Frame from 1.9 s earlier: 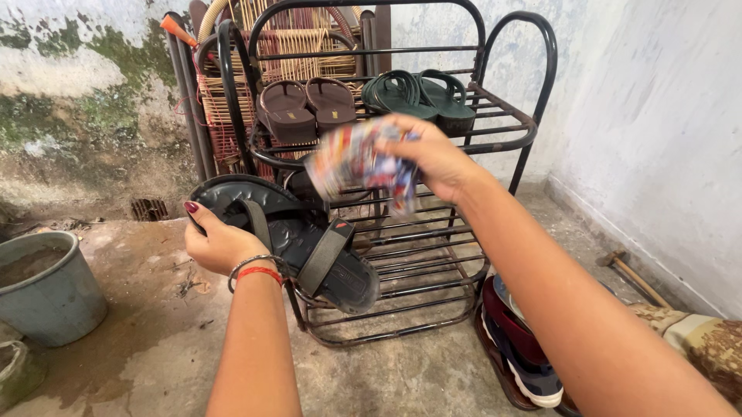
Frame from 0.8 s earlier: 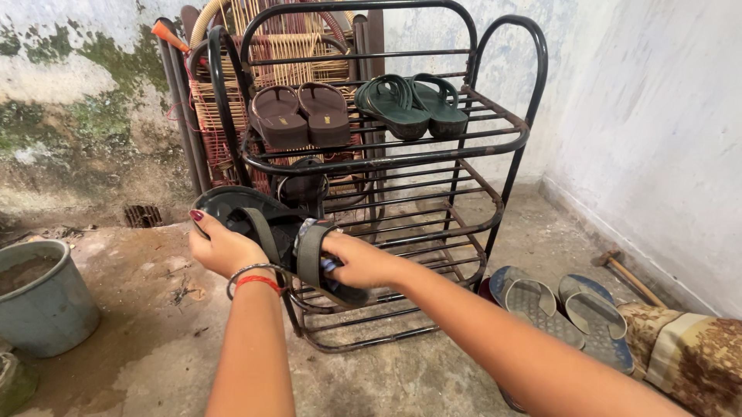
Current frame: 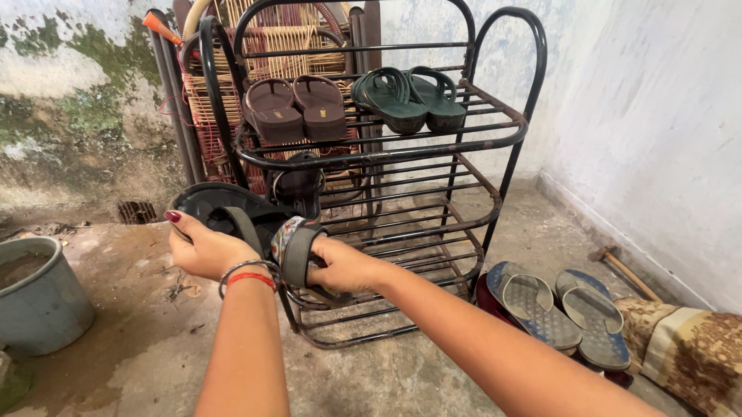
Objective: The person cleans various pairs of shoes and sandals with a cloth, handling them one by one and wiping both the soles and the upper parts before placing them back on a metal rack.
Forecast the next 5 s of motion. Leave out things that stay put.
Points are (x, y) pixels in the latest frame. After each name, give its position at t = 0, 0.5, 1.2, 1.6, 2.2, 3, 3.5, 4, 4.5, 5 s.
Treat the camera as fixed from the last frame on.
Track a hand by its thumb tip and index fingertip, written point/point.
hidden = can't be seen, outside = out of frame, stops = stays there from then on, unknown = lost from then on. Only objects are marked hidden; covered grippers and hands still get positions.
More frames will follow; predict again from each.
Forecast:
black sandal with grey straps: (264, 237) (248, 242) (263, 241) (259, 240) (258, 235) (279, 239) (261, 233) (275, 255) (282, 255) (281, 251)
multicoloured patterned cloth: (290, 237) (352, 264) (318, 234) (317, 232) (312, 250) (279, 216) (314, 282) (375, 250) (363, 252) (320, 159)
left hand: (167, 213)/(195, 206) (138, 224)/(170, 220) (163, 228)/(198, 235) (155, 236)/(177, 226) (157, 235)/(185, 226) (222, 184)/(249, 197) (186, 205)/(219, 214) (216, 203)/(223, 215) (231, 189)/(241, 193) (224, 186)/(249, 208)
right hand: (299, 280)/(284, 261) (374, 298)/(368, 286) (324, 256)/(316, 225) (336, 250)/(323, 236) (331, 265)/(313, 247) (293, 250)/(275, 229) (318, 303)/(296, 281) (354, 246)/(353, 246) (366, 259)/(365, 248) (325, 166)/(317, 150)

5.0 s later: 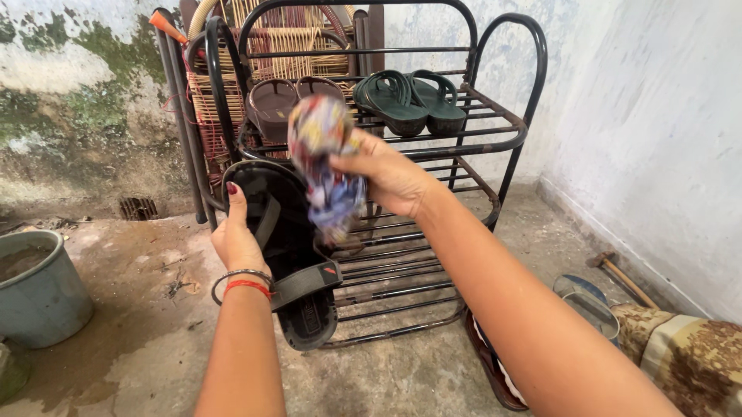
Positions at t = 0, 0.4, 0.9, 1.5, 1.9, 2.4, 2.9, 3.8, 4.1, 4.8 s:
multicoloured patterned cloth: (327, 162) (396, 244) (402, 270) (366, 250) (334, 150) (363, 208) (378, 252) (377, 223) (337, 203) (392, 247)
left hand: (232, 187)/(255, 209) (233, 186)/(257, 204) (232, 184)/(256, 203) (229, 184)/(251, 203) (229, 182)/(251, 218) (204, 182)/(240, 203) (207, 184)/(242, 213) (207, 182)/(245, 208) (204, 183)/(240, 196) (212, 179)/(241, 224)
right hand: (332, 169)/(324, 154) (379, 241)/(370, 227) (403, 253)/(384, 255) (375, 237)/(355, 245) (355, 144)/(356, 135) (350, 187)/(342, 191) (386, 244)/(375, 247) (374, 215)/(356, 204) (346, 199)/(335, 185) (393, 240)/(379, 228)

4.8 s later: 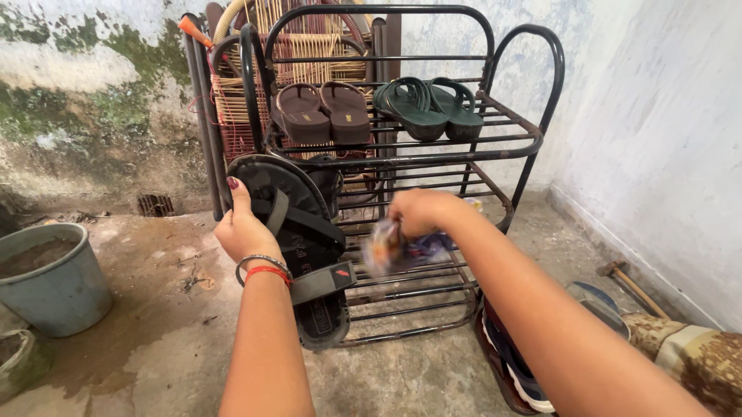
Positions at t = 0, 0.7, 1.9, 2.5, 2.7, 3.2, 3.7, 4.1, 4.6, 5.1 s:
black sandal with grey straps: (299, 247) (295, 247) (290, 240) (325, 246) (329, 243) (333, 249) (303, 245) (279, 241) (297, 241) (297, 254)
multicoloured patterned cloth: (403, 247) (422, 245) (425, 266) (386, 253) (386, 254) (362, 198) (331, 128) (429, 276) (366, 241) (334, 157)
left hand: (232, 175)/(258, 220) (233, 173)/(260, 185) (208, 178)/(235, 183) (254, 177)/(276, 179) (267, 169)/(283, 181) (306, 176)/(264, 198) (257, 174)/(220, 215) (210, 182)/(189, 229) (238, 181)/(221, 208) (249, 193)/(253, 193)
right hand: (404, 240)/(390, 227) (410, 239)/(393, 232) (411, 254)/(393, 250) (322, 212)/(322, 209) (327, 210)/(327, 208) (321, 230)/(328, 213) (348, 118)/(349, 101) (407, 266)/(395, 262) (377, 226)/(354, 228) (359, 163)/(355, 142)

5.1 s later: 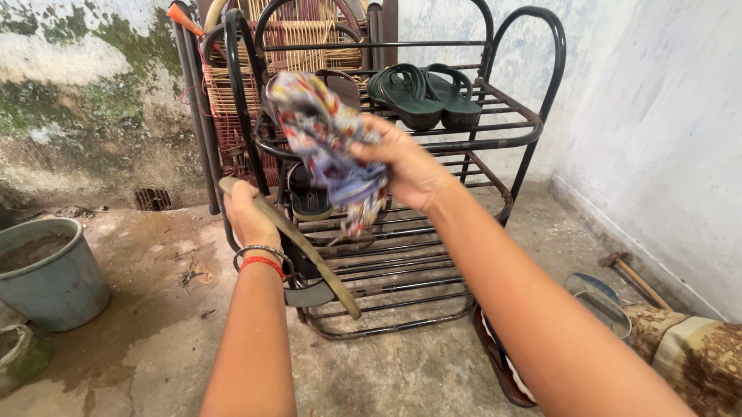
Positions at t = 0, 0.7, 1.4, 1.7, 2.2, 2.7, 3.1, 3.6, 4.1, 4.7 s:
black sandal with grey straps: (294, 247) (294, 232) (303, 236) (294, 237) (291, 247) (314, 244) (316, 236) (310, 247) (307, 251) (302, 258)
multicoloured patterned cloth: (330, 148) (325, 212) (387, 256) (352, 192) (398, 263) (351, 228) (368, 232) (354, 119) (356, 170) (348, 189)
left hand: (245, 185)/(249, 185) (247, 177)/(271, 150) (256, 178)/(288, 151) (243, 178)/(270, 157) (237, 181)/(231, 184) (262, 167)/(220, 189) (270, 153)/(272, 168) (253, 159)/(257, 174) (262, 162)/(264, 179) (269, 164)/(254, 197)
right hand: (356, 154)/(351, 132) (347, 207)/(331, 198) (385, 236)/(377, 242) (366, 186)/(359, 173) (392, 248)/(378, 244) (317, 234)/(314, 212) (336, 217)/(330, 207) (363, 132)/(357, 102) (363, 170)/(360, 163) (364, 184)/(351, 173)

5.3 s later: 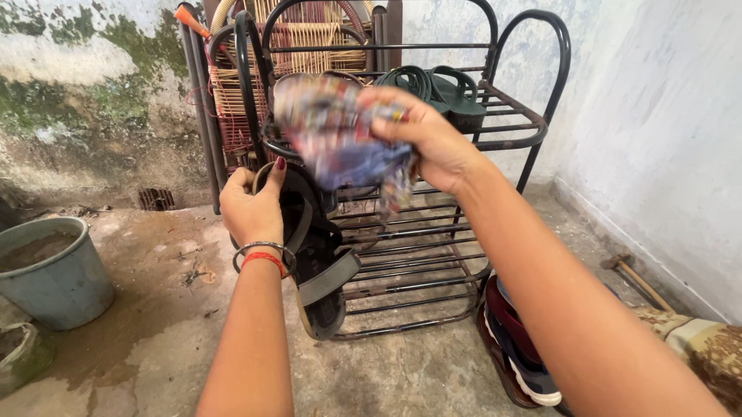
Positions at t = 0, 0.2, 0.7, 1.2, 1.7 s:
multicoloured patterned cloth: (345, 139) (353, 194) (364, 107) (350, 165) (382, 203)
right hand: (378, 130)/(374, 112) (372, 198)/(351, 187) (389, 124)/(391, 101) (377, 147)/(373, 130) (392, 192)/(378, 180)

